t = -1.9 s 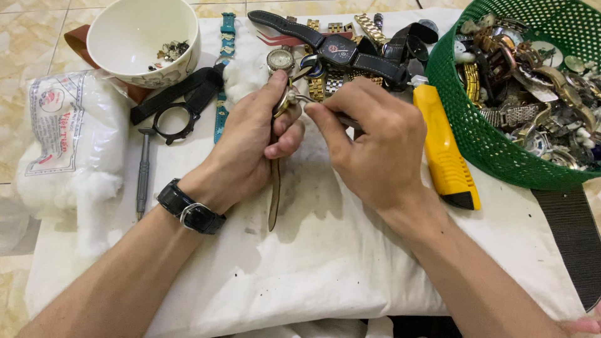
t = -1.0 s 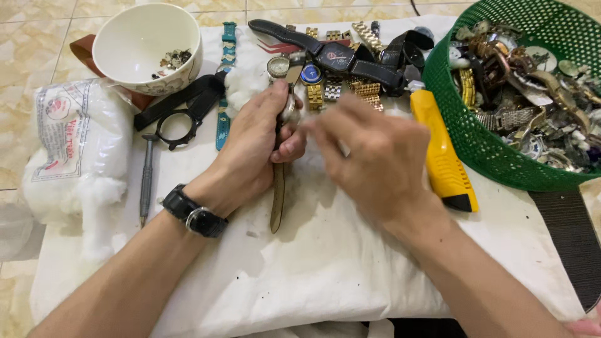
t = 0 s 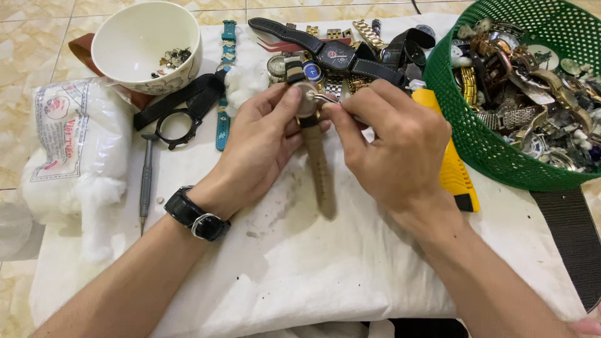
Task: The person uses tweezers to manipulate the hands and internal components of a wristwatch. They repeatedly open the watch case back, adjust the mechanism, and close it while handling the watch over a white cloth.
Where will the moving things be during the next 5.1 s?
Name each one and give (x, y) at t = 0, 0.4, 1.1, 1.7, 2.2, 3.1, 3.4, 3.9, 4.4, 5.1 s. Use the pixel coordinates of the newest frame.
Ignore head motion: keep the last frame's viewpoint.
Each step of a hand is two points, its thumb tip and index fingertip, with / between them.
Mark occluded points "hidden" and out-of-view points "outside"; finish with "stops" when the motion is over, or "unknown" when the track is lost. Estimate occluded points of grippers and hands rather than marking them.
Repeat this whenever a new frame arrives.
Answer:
gold wristwatch with black leather strap: (304, 100) (296, 98) (300, 97) (299, 96) (290, 97) (284, 106) (285, 108) (283, 108) (281, 108) (289, 114)
metal tweezers with small cotton wad: (338, 105) (337, 114) (336, 117) (334, 121) (324, 119) (315, 120) (330, 105) (323, 112) (317, 114) (324, 114)
left hand: (297, 89)/(313, 92) (287, 86)/(288, 97) (290, 85)/(291, 97) (289, 86)/(290, 97) (280, 77)/(317, 94) (289, 81)/(310, 95) (295, 90)/(283, 113) (293, 92)/(310, 92) (296, 98)/(305, 92) (286, 89)/(281, 116)
right hand: (330, 98)/(344, 116) (323, 107)/(338, 119) (314, 104)/(326, 120) (306, 113)/(318, 118) (311, 114)/(325, 123) (296, 115)/(307, 125) (314, 95)/(332, 116) (306, 105)/(317, 124) (303, 107)/(314, 129) (304, 111)/(320, 128)

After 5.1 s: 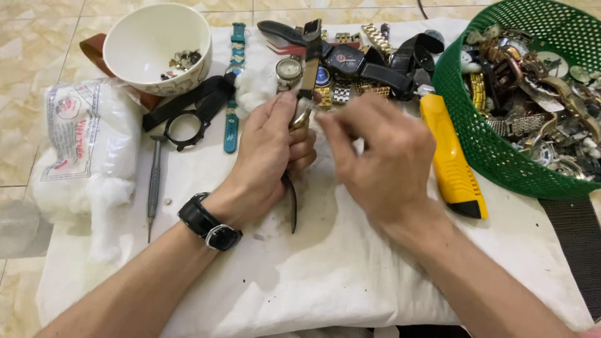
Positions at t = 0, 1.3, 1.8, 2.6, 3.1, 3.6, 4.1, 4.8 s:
left hand: (297, 90)/(291, 117) (294, 87)/(291, 110) (294, 89)/(305, 105) (296, 90)/(283, 118) (294, 91)/(278, 120) (291, 90)/(293, 116) (293, 94)/(305, 117) (294, 94)/(302, 116)
right hand: (316, 113)/(332, 130) (318, 104)/(334, 123) (313, 114)/(328, 132) (330, 100)/(348, 118) (320, 108)/(337, 123) (328, 106)/(347, 125) (328, 107)/(351, 127) (327, 111)/(351, 128)

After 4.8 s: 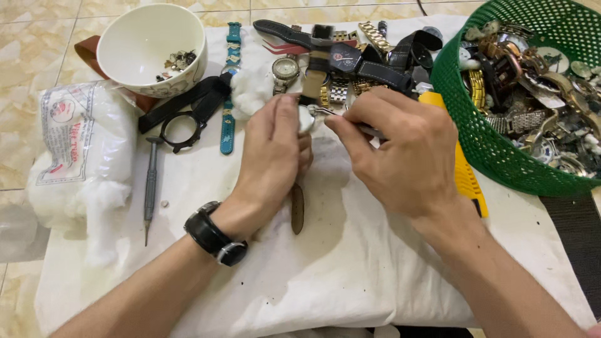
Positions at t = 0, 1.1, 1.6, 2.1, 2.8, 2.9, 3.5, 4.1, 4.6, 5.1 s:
metal tweezers with small cotton wad: (340, 117) (337, 125) (337, 123) (332, 123) (320, 137) (338, 131) (340, 128) (335, 140) (348, 133) (352, 129)
left hand: (292, 96)/(300, 118) (300, 85)/(328, 115) (291, 83)/(335, 101) (297, 93)/(341, 102) (303, 99)/(312, 126) (306, 101)/(317, 134) (285, 79)/(330, 99) (296, 94)/(339, 91) (297, 90)/(339, 88) (299, 90)/(342, 94)
right hand: (325, 113)/(349, 130) (318, 116)/(324, 112) (324, 117)/(322, 116) (330, 120)/(334, 128) (316, 132)/(322, 147) (324, 125)/(327, 137) (341, 125)/(345, 140) (332, 140)/(337, 145) (347, 131)/(349, 143) (352, 126)/(357, 135)

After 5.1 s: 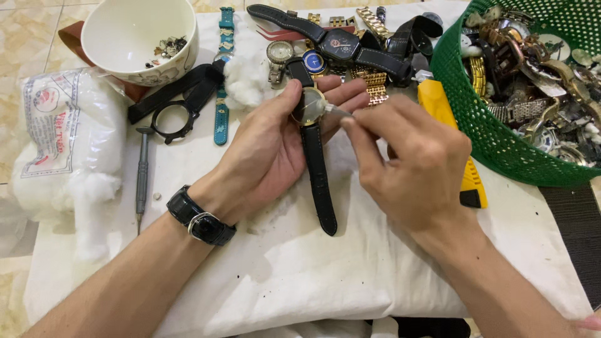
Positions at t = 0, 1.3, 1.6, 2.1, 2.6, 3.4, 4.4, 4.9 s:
gold wristwatch with black leather strap: (308, 106) (305, 102) (308, 109) (304, 106) (293, 115) (288, 111) stops
metal tweezers with small cotton wad: (348, 116) (331, 125) (339, 115) (343, 120) (325, 120) (349, 109) (316, 124) (318, 121)
left hand: (292, 76)/(338, 80) (291, 77)/(334, 80) (297, 77)/(340, 80) (291, 71)/(314, 87) (305, 76)/(323, 96) (303, 82)/(307, 100) (298, 81)/(291, 111) (297, 81)/(287, 116)
right hand: (348, 114)/(353, 123) (327, 124)/(336, 133) (336, 117)/(340, 120) (344, 122)/(352, 122) (329, 123)/(333, 124) (351, 112)/(357, 120) (317, 127)/(321, 128) (319, 125)/(323, 125)

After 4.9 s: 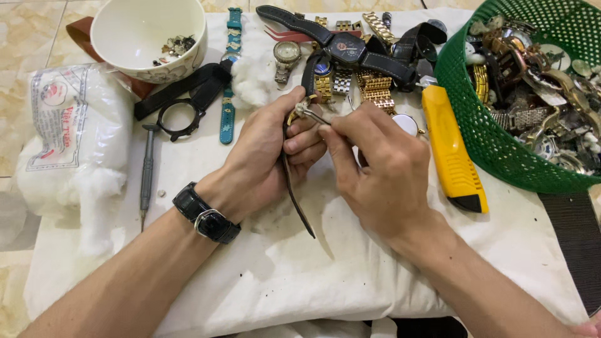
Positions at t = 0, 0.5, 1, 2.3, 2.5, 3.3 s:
metal tweezers with small cotton wad: (325, 123) (317, 128) (337, 114) (341, 117) (330, 123) (323, 121)
right hand: (325, 127)/(330, 128) (320, 130)/(325, 139) (338, 116)/(343, 126) (336, 121)/(343, 130) (331, 127)/(337, 136) (325, 122)/(332, 128)

